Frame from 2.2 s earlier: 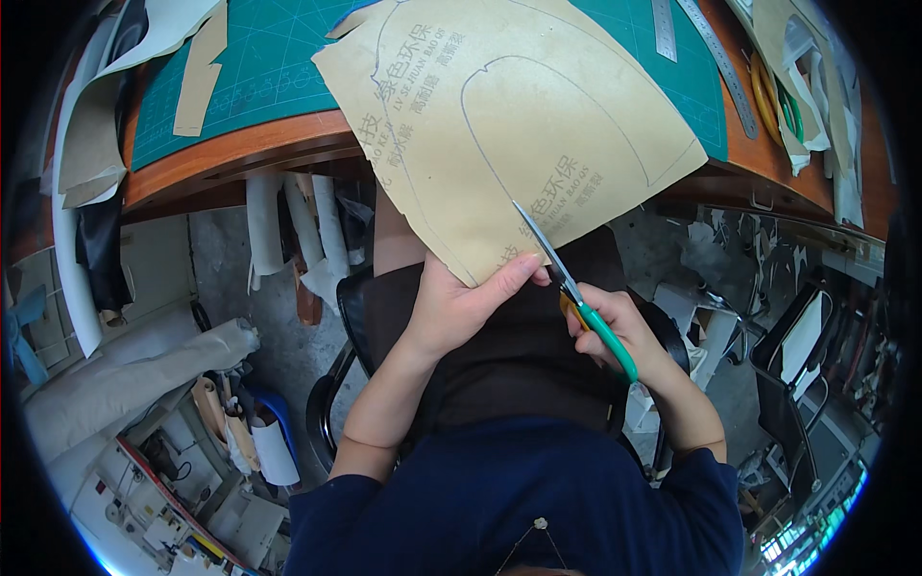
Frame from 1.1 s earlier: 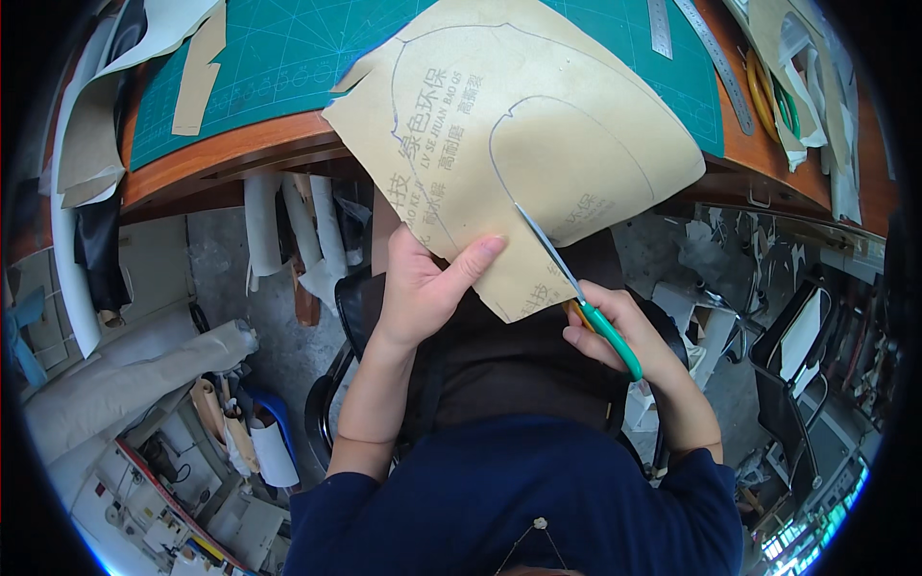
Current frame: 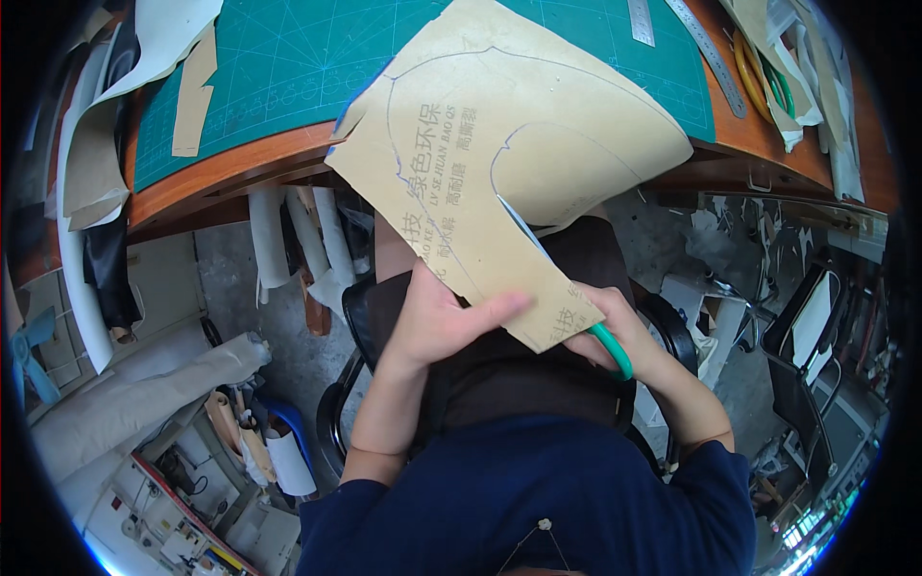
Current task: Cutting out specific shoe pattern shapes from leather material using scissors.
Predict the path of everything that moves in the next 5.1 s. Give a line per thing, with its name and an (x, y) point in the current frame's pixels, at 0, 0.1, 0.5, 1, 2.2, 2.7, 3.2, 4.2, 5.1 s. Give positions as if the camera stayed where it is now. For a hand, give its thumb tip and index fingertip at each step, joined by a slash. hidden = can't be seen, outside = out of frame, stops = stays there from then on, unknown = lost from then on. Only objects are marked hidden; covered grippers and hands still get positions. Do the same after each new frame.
green-handled scissors: (599, 331) (573, 295) (555, 294) (566, 279) (602, 336) (603, 358) (640, 347) (628, 346) (630, 302)
tan leather sheet with traced pattern: (490, 158) (488, 159) (443, 174) (450, 172) (463, 167) (464, 169) (493, 180) (494, 169) (474, 201)
left hand: (507, 275)/(501, 230) (485, 273)/(474, 198) (435, 250)/(407, 198) (458, 248)/(451, 208) (476, 246)/(463, 213) (493, 258)/(478, 219) (476, 256)/(457, 207) (495, 253)/(483, 215) (449, 271)/(442, 221)
right hand: (553, 337)/(559, 321) (562, 335)/(574, 321) (548, 332)/(566, 319) (558, 319)/(566, 308) (546, 336)/(529, 311) (535, 334)/(532, 324) (577, 334)/(565, 308) (566, 329)/(563, 317) (596, 322)/(591, 304)

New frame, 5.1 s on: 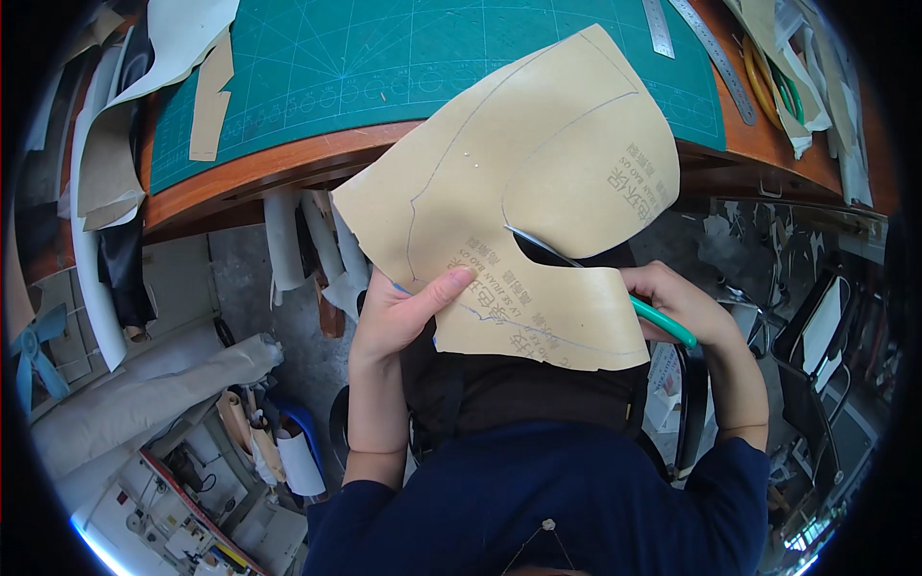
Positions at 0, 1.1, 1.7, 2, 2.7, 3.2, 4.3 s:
green-handled scissors: (641, 308) (646, 350) (645, 353) (649, 353) (657, 352) (662, 352) (647, 361)
tan leather sheet with traced pattern: (490, 209) (491, 190) (493, 191) (493, 192) (503, 191) (507, 211) (510, 207)
left hand: (465, 277)/(458, 228) (488, 274)/(480, 230) (487, 275)/(476, 232) (493, 275)/(482, 233) (522, 294)/(514, 253) (488, 255)/(487, 225) (496, 236)/(492, 209)
right hand: (608, 328)/(603, 310) (583, 332)/(580, 334) (579, 347)/(568, 309) unknown

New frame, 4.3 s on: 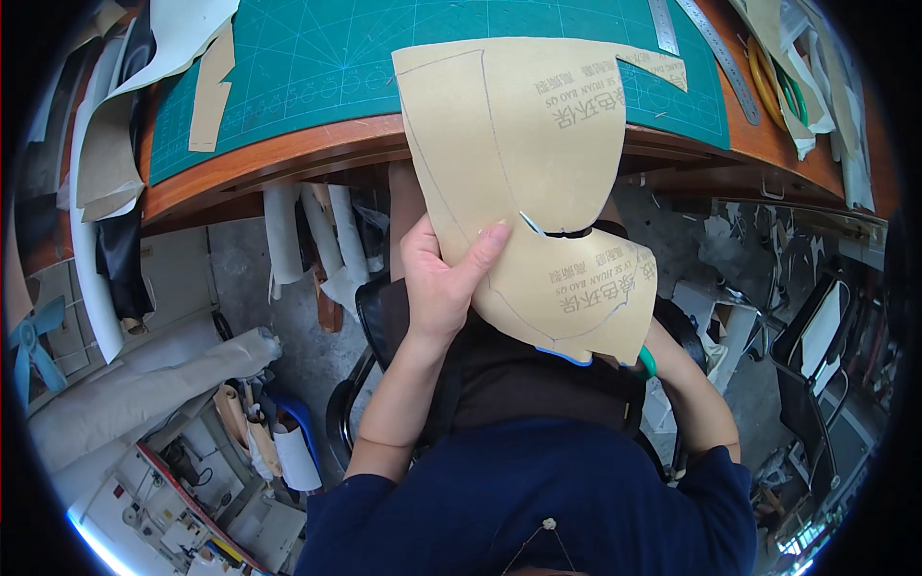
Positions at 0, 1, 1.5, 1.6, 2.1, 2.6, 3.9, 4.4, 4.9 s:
green-handled scissors: (647, 360) (646, 355) (647, 365) (646, 363) (636, 365) (549, 234) (542, 254) (548, 260) (556, 270)
tan leather sheet with traced pattern: (511, 202) (509, 200) (514, 201) (516, 201) (520, 209) (520, 223) (524, 276) (536, 291) (545, 311)
left hand: (497, 230)/(493, 204) (467, 231)/(476, 195) (516, 237)/(500, 202) (517, 241)/(500, 202) (527, 252)/(500, 205) (536, 265)/(512, 219) (496, 228)/(479, 183) (508, 236)/(507, 210) (523, 259)/(504, 196)
right hand: (587, 349)/(575, 307) (591, 333)/(578, 298) (594, 346)/(584, 325) (607, 349)/(597, 336) (589, 317)/(572, 296) (584, 306)/(561, 275) (608, 327)/(577, 298) (607, 322)/(573, 297) (565, 343)/(551, 331)

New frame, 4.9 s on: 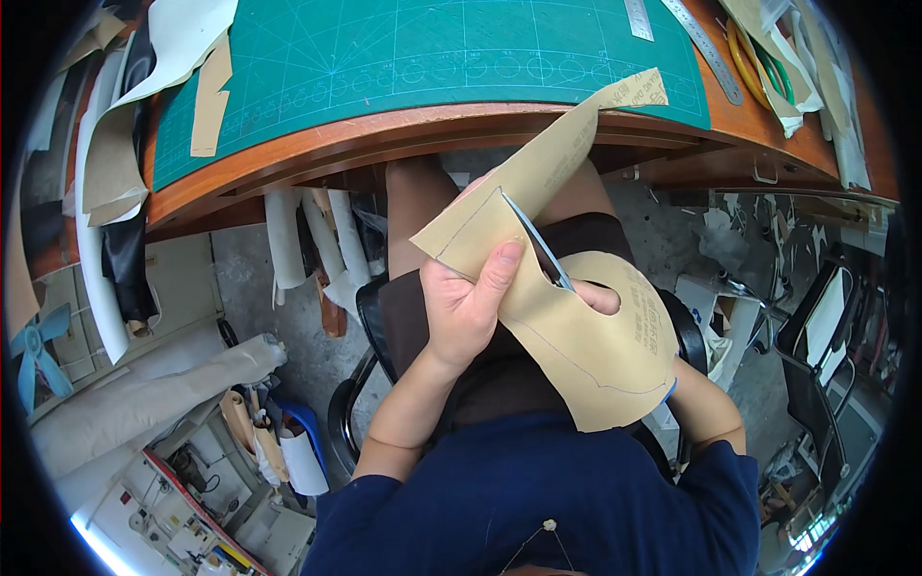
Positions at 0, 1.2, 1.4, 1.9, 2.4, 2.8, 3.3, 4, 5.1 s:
green-handled scissors: (552, 261) (629, 360) (614, 415) (605, 422) (604, 419) (607, 422) (607, 420) (600, 428) (758, 313)
tan leather sheet with traced pattern: (540, 300) (604, 528) (464, 514) (484, 504) (482, 498) (493, 501) (496, 498) (499, 494) (476, 400)
tan leather offcut: hidden hidden hidden hidden hidden hidden hidden (555, 246) (712, 351)
left hand: (515, 247)/(496, 188) (543, 550)/(557, 513) (548, 523)/(545, 483) (533, 506)/(546, 474) (532, 499)/(542, 460) (545, 498)/(561, 464) unknown
right hand: (563, 334)/(549, 322) (626, 434)/(623, 389) (609, 465)/(614, 416) (602, 469)/(609, 426) (596, 468)/(614, 424) (594, 469)/(615, 428) (593, 467)/(615, 427) (591, 481)/(606, 429) (740, 317)/(757, 325)

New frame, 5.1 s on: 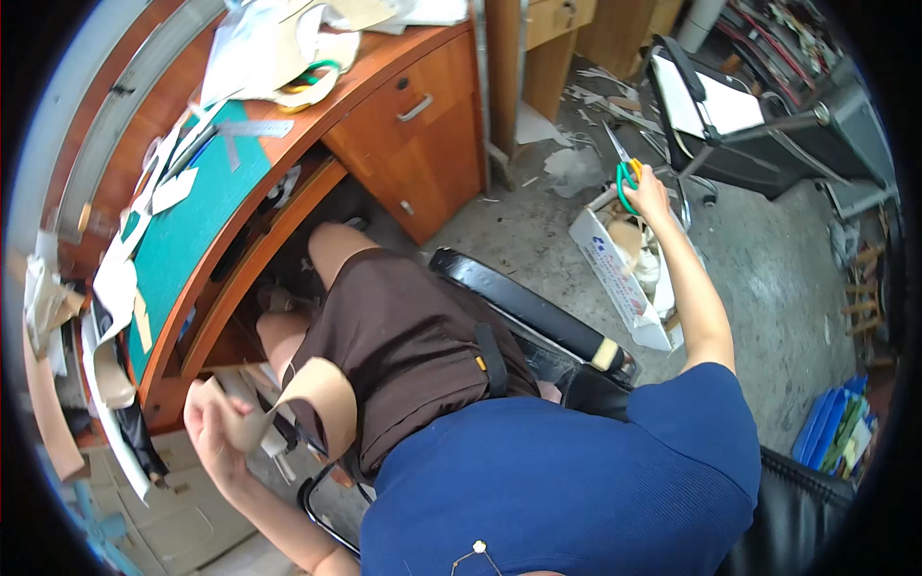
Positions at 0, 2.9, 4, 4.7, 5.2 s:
green-handled scissors: (625, 164) (299, 246) (365, 365) (378, 363) (375, 365)
tan leather sheet with traced pattern: (305, 396) (339, 355) (246, 389) (247, 393) (266, 390)
left hand: (212, 398)/(211, 381) (395, 443)/(411, 438) (276, 384)/(247, 374) (279, 394)/(253, 378) (307, 391)/(271, 377)
right hand: (612, 186)/(639, 174) (306, 320)/(311, 290) (392, 414)/(403, 373) (410, 417)/(416, 365) (406, 423)/(412, 368)

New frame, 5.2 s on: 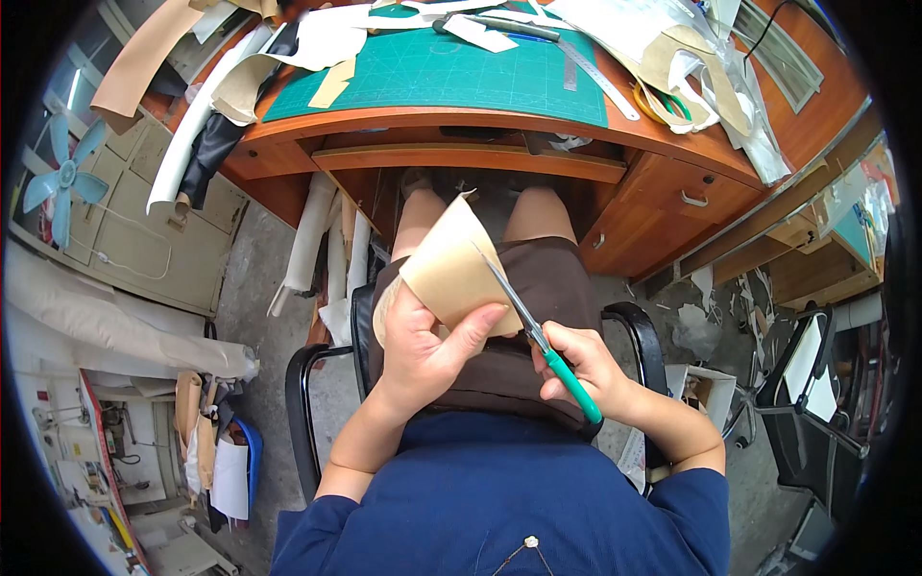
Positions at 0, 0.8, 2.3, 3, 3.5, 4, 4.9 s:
tan leather sheet with traced pattern: (454, 269) (441, 224) (449, 219) (436, 247) (436, 253) (418, 237) (449, 263)
left hand: (498, 310)/(472, 264) (458, 273)/(422, 209) (457, 273)/(435, 226) (495, 291)/(494, 272) (467, 293)/(463, 265) (454, 280)/(445, 249) (495, 306)/(496, 280)
right hand: (527, 403)/(555, 364) (523, 397)/(552, 362) (522, 392)/(555, 359) (526, 389)/(544, 363) (526, 391)/(545, 365) (547, 391)/(552, 364) (543, 389)/(550, 362)

